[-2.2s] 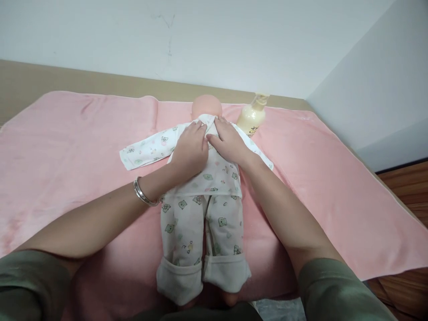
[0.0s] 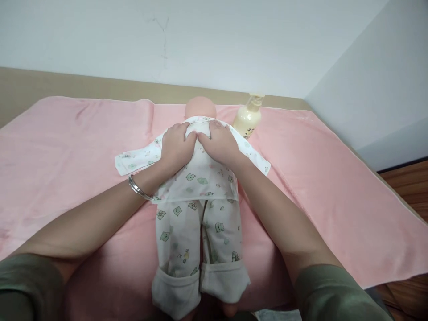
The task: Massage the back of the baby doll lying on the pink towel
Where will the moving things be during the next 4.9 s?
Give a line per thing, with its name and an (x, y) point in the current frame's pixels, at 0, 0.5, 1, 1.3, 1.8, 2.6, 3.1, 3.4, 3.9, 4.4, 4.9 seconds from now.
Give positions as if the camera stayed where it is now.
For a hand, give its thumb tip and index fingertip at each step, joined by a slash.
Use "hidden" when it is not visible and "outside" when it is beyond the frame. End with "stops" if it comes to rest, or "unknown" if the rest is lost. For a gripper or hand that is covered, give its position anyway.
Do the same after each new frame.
left hand: (192, 131)/(191, 124) (194, 132)/(197, 132) (194, 133)/(196, 137) (192, 128)/(194, 133) (197, 135)/(198, 128) (193, 130)/(193, 139) (197, 137)/(197, 132) (194, 132)/(196, 129) (195, 133)/(194, 124) (193, 131)/(196, 130) (193, 134)/(197, 127)
right hand: (198, 131)/(205, 124) (201, 135)/(205, 135) (198, 136)/(204, 120) (199, 137)/(201, 133) (203, 128)/(205, 130) (201, 140)/(204, 130) (203, 132)/(207, 124) (200, 140)/(201, 133) (201, 133)/(203, 119) (200, 140)/(203, 123) (200, 138)/(206, 125)

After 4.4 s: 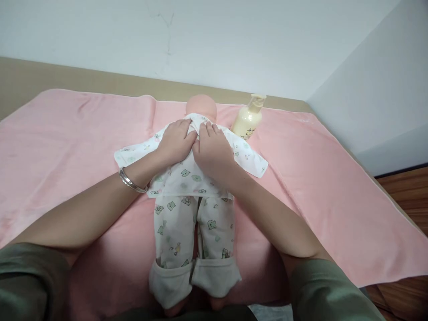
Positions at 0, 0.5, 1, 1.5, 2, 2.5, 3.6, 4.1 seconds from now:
left hand: (193, 129)/(196, 128) (192, 132)/(198, 125) (198, 140)/(201, 124) (189, 131)/(194, 121) stops
right hand: (199, 138)/(203, 122) (199, 136)/(206, 123) (204, 127)/(211, 116) (198, 134)/(209, 119) (198, 133)/(209, 116) (198, 139)/(204, 125) (202, 133)/(209, 120) (201, 133)/(208, 119)

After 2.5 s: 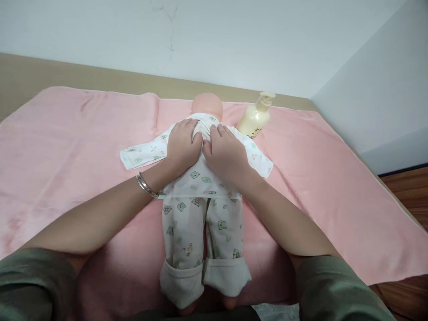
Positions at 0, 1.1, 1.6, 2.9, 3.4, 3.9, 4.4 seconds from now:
right hand: (206, 139)/(211, 125) (209, 133)/(215, 119) (208, 133)/(214, 118) (207, 140)/(213, 129) (207, 139)/(215, 125) (209, 133)/(208, 115) (211, 132)/(208, 111)

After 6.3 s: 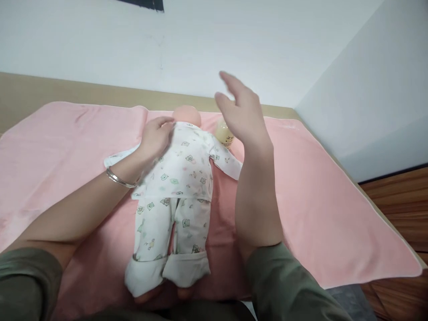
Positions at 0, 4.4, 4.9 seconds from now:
baby doll in white patterned pajamas: (177, 187) (133, 186) (133, 186)

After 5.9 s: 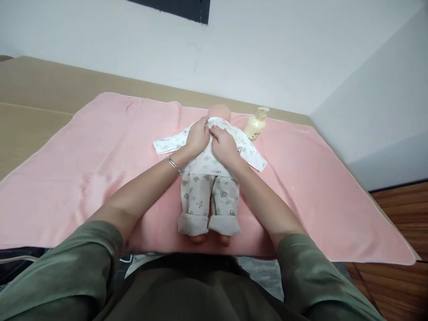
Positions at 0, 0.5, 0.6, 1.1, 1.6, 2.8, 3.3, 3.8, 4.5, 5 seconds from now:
left hand: (205, 126)/(210, 119) (208, 128)/(212, 123) (206, 128)/(211, 124) (205, 129)/(210, 124) (204, 130)/(211, 124) (209, 129)/(205, 121) (210, 128)/(209, 123) (212, 132)/(213, 127) (212, 130)/(213, 131) (213, 130)/(211, 124)
right hand: (215, 138)/(205, 127) (213, 139)/(218, 127) (208, 147)/(209, 132) (212, 140)/(217, 127) (214, 135)/(215, 123) (216, 132)/(222, 121) (215, 138)/(222, 129) (216, 134)/(223, 128) (217, 137)/(220, 132) (219, 129)/(223, 125)

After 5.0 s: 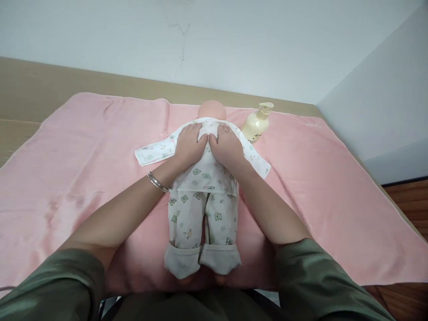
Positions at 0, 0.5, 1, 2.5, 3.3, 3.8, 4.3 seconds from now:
right hand: (212, 133)/(217, 126) (212, 135)/(218, 124) (213, 131)/(218, 126) (206, 135)/(220, 124) (208, 135)/(211, 126) (204, 144)/(212, 130) (210, 140)/(216, 128)

